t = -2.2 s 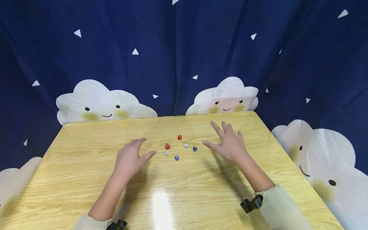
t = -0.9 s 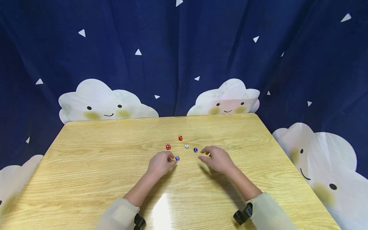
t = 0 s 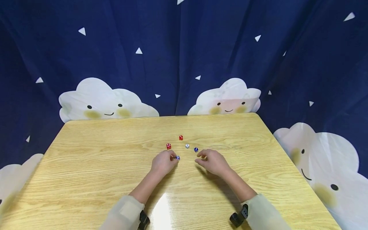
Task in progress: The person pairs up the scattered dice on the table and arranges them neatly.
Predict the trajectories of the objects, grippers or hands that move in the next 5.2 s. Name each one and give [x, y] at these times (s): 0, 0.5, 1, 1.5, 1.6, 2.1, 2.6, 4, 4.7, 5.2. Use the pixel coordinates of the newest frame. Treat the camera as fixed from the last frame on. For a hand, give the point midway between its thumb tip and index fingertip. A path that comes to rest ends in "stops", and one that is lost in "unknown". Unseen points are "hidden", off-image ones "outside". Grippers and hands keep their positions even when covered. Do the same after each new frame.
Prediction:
blue die: [178, 158] [177, 161] [174, 164] [175, 165] [175, 166] [175, 167] stops
left hand: [179, 159] [178, 162] [176, 166] [177, 167] [177, 167] [176, 169] stops
right hand: [198, 158] [195, 160] [192, 160] [187, 161] [186, 161] [180, 164] [178, 168] [189, 158] [200, 150] [198, 149]

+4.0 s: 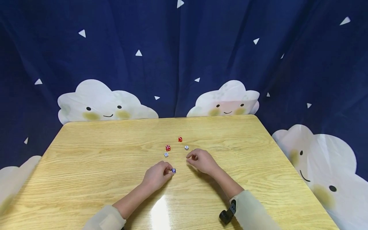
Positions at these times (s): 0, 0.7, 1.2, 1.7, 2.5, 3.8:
blue die: [195, 151] [195, 151] [196, 151] [195, 152] [195, 153] [191, 157]
right hand: [188, 160] [199, 152] [197, 151] [197, 152] [196, 153] [193, 158]

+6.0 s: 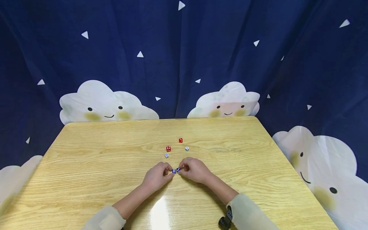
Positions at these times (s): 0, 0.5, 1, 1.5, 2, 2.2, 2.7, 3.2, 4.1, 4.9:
white die: [167, 155] [167, 155] [167, 155] [167, 155] [166, 155] [167, 155] [166, 156] [167, 156] [169, 161] [171, 163]
left hand: [174, 174] [174, 173] [175, 172] [167, 158] [168, 156] [169, 156] [168, 157] [168, 158] [171, 163] [172, 165]

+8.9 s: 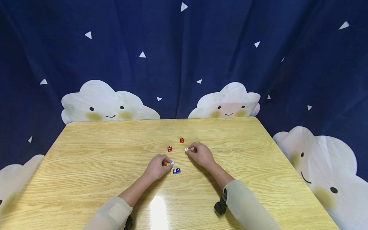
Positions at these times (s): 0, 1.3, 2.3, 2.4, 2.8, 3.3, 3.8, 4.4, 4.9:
white die: [187, 150] [183, 157] [178, 160] [178, 160] stops
right hand: [189, 151] [184, 157] [181, 162] stops

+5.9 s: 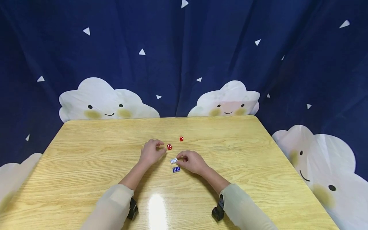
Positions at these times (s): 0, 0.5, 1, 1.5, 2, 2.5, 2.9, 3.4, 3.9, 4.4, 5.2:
left hand: [167, 147] [171, 145] [171, 146] [171, 148] [170, 149] [171, 151] [172, 153] stops
right hand: [178, 162] [178, 161] [178, 161] [178, 161] [178, 161] [178, 161] [178, 162] [178, 162] [178, 162] [179, 161] [188, 149]

